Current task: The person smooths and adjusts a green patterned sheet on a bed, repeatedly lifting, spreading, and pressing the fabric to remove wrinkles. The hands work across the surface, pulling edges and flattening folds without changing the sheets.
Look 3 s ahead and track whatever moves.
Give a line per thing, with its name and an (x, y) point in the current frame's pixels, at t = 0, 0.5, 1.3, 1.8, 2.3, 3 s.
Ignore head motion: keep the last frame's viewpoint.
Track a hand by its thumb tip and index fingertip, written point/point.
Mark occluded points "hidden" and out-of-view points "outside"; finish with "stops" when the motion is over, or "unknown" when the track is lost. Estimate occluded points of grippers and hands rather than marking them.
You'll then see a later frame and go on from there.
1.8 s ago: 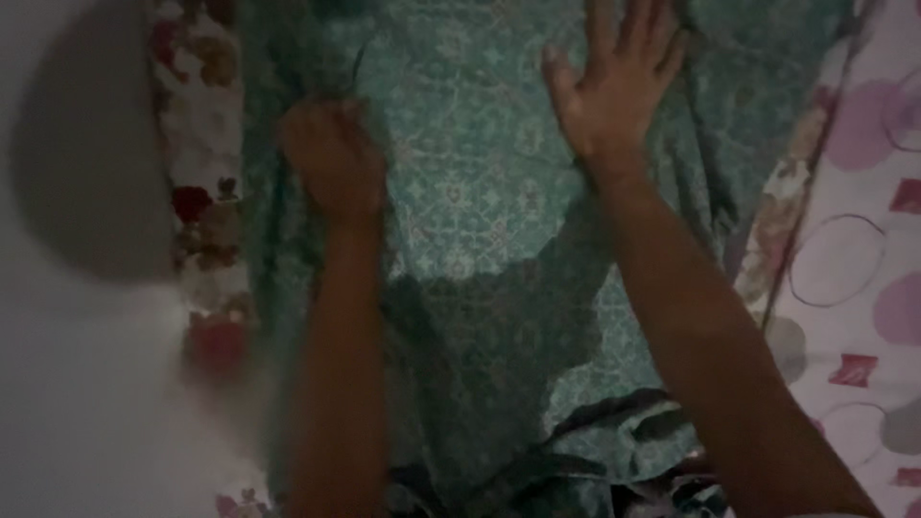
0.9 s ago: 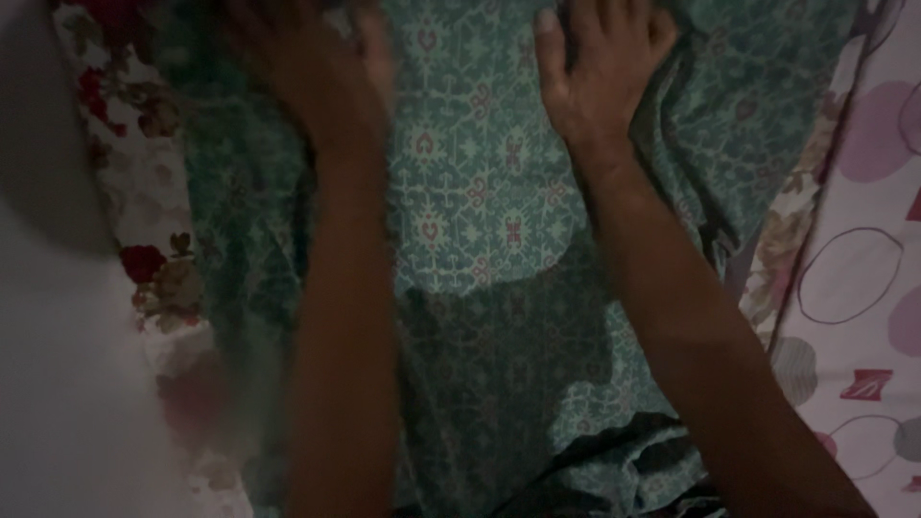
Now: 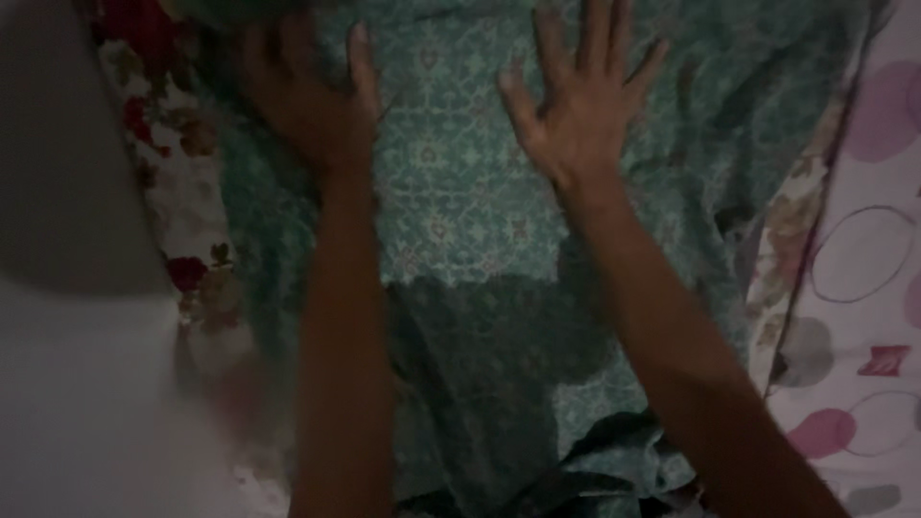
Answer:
green patterned sheet: (482, 281) (474, 284) (494, 278) (488, 271) (475, 263) (479, 273)
left hand: (353, 29)/outside (266, 8)/outside (400, 52)/(319, 7) (268, 36)/outside (220, 18)/outside (221, 39)/(197, 10)
right hand: (507, 83)/(542, 13) (510, 74)/(545, 1) (509, 71)/outside (592, 40)/outside (598, 39)/outside (594, 35)/outside

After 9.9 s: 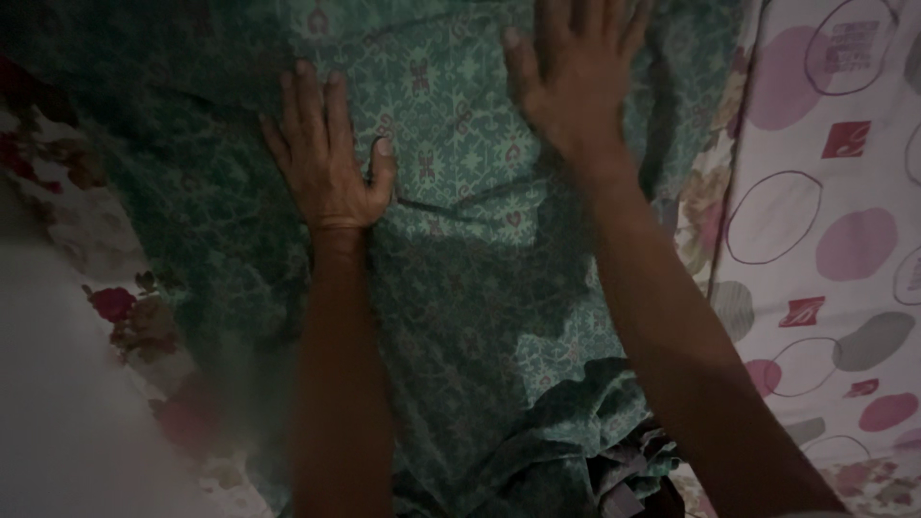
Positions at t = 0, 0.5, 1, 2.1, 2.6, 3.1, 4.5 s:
green patterned sheet: (439, 259) (433, 259) (434, 255) (431, 260) (431, 313) (445, 341) (448, 356)
left hand: (384, 133)/(335, 75) (384, 135)/(339, 75) (387, 133)/(340, 76) (384, 129)/(338, 73) (441, 257)/(404, 209) (406, 260)/(381, 236) (369, 354)/(361, 345)

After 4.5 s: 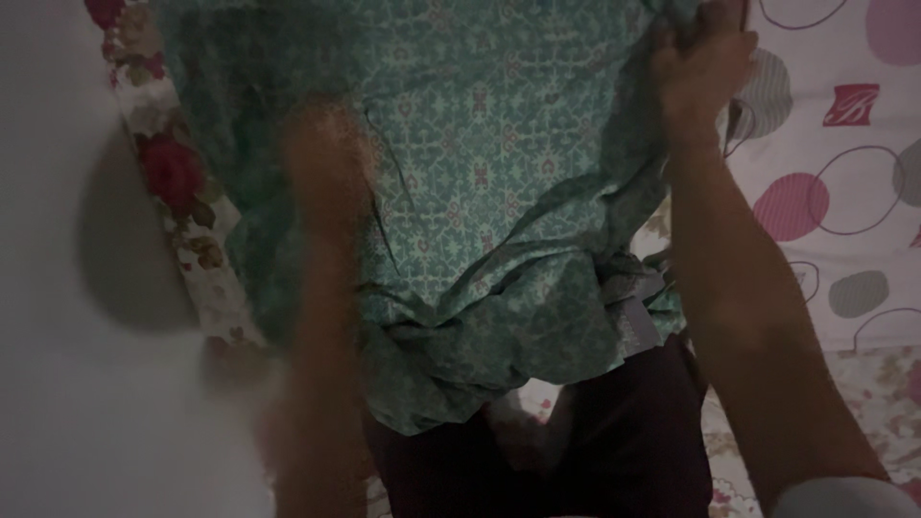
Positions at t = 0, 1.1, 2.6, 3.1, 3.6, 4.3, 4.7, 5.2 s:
green patterned sheet: (439, 151) (443, 137) outside outside outside (426, 7) outside outside
left hand: (353, 127)/(347, 119) (443, 107)/(420, 57) outside outside outside outside outside outside
right hand: (668, 31)/(702, 5) (550, 43)/outside outside outside outside outside outside outside

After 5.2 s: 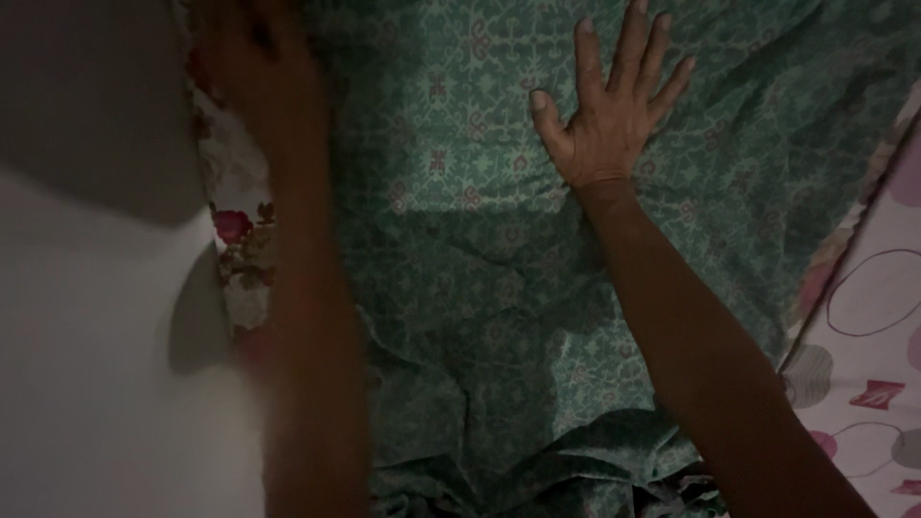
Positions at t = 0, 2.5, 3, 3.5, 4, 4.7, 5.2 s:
green patterned sheet: (525, 266) (527, 300) (518, 349) (501, 372) (510, 394) (501, 402) (499, 424)
left hand: outside (524, 147)/(494, 100) (490, 332)/(467, 297) (345, 358)/(330, 349) (424, 401)/(406, 382) (600, 476)/(593, 444) (550, 420)/(548, 409)
right hand: (538, 91)/(583, 24) (602, 184)/(659, 142) (583, 252)/(624, 213) (560, 348)/(596, 297) (575, 366)/(610, 324) (681, 397)/(727, 394) (670, 428)/(692, 411)

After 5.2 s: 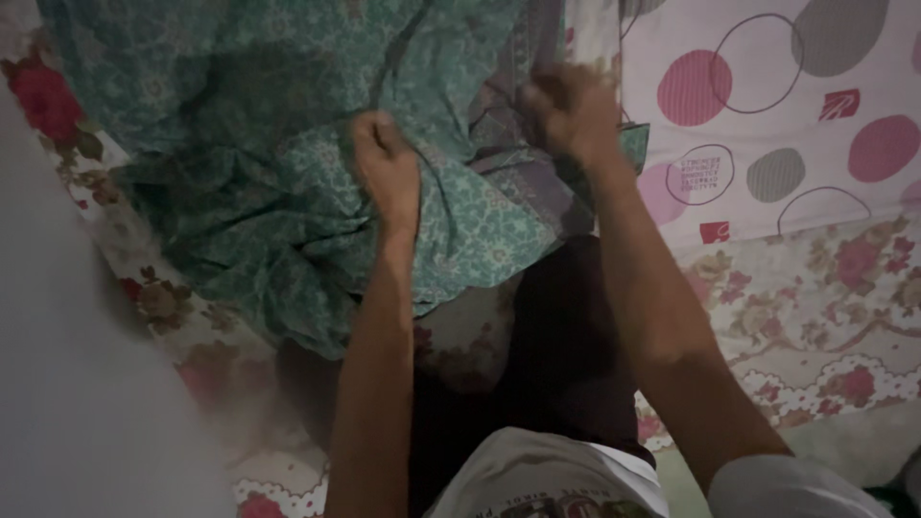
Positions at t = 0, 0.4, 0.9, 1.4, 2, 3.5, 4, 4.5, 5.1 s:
green patterned sheet: (331, 129) (321, 148) (339, 167) (343, 178) (343, 179) (329, 191) (350, 184) (355, 175) (345, 168)
left hand: (390, 115)/(389, 110) (504, 140)/(484, 117) (523, 184)/(523, 181) (511, 162)/(483, 136) (498, 169)/(492, 128) (514, 161)/(494, 142) (560, 181)/(535, 172) (558, 212)/(538, 168) (552, 235)/(545, 224)
right hand: (526, 85)/(546, 61) (540, 106)/(546, 98) (552, 142)/(566, 140) (544, 141)/(561, 128) (564, 142)/(558, 112) (523, 178)/(512, 166) (583, 186)/(581, 175) (579, 185)/(583, 180) (574, 205)/(587, 197)

